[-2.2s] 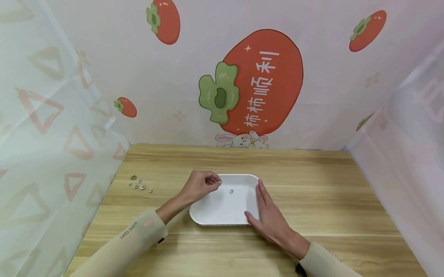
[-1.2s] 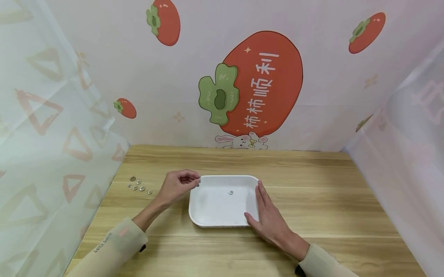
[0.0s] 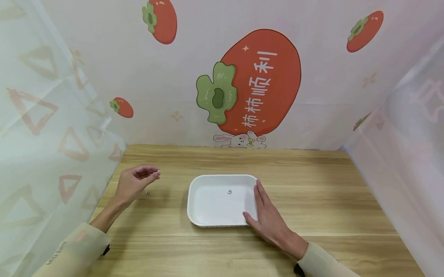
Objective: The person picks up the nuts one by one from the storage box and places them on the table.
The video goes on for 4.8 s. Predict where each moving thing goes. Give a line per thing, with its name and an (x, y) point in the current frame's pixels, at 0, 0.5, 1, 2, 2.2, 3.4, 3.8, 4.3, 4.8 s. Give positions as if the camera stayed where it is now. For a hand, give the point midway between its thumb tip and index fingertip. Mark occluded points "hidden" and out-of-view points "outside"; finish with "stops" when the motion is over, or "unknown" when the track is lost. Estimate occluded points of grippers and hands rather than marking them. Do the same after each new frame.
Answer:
small silver nut: (159, 172) (148, 170) (144, 170) (143, 174) (143, 175) (144, 179) (145, 179) hidden hidden
left hand: (154, 174) (144, 172) (139, 171) (138, 175) (139, 176) (139, 182) stops

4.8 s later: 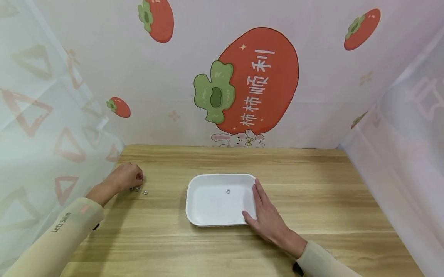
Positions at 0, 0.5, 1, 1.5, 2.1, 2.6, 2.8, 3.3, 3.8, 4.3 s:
left hand: (134, 182) (147, 175) (164, 172) (185, 172) (207, 179) (220, 186) (222, 189) (224, 191) stops

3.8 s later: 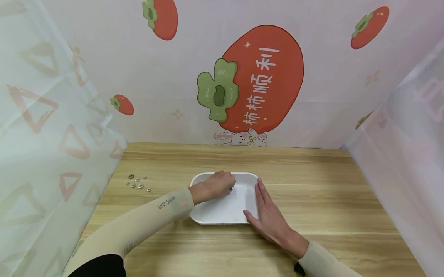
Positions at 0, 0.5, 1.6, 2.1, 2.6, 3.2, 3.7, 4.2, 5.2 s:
larger silver nut: (231, 189) (232, 189) (229, 187) (227, 182) (224, 178) (214, 176) (208, 174) (195, 171) (172, 172)
left hand: (226, 191) (227, 190) (226, 191) (223, 185) (219, 182) (211, 178) (204, 177) (191, 174) (168, 174)

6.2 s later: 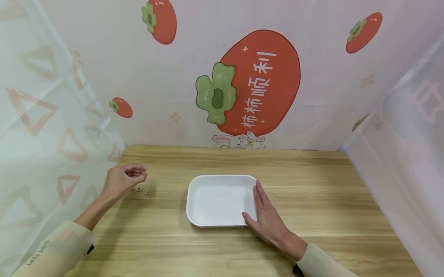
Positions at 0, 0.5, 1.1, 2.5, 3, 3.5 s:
larger silver nut: (146, 172) (144, 176) (146, 180) stops
left hand: (142, 174) (138, 177) (140, 182) (141, 186) stops

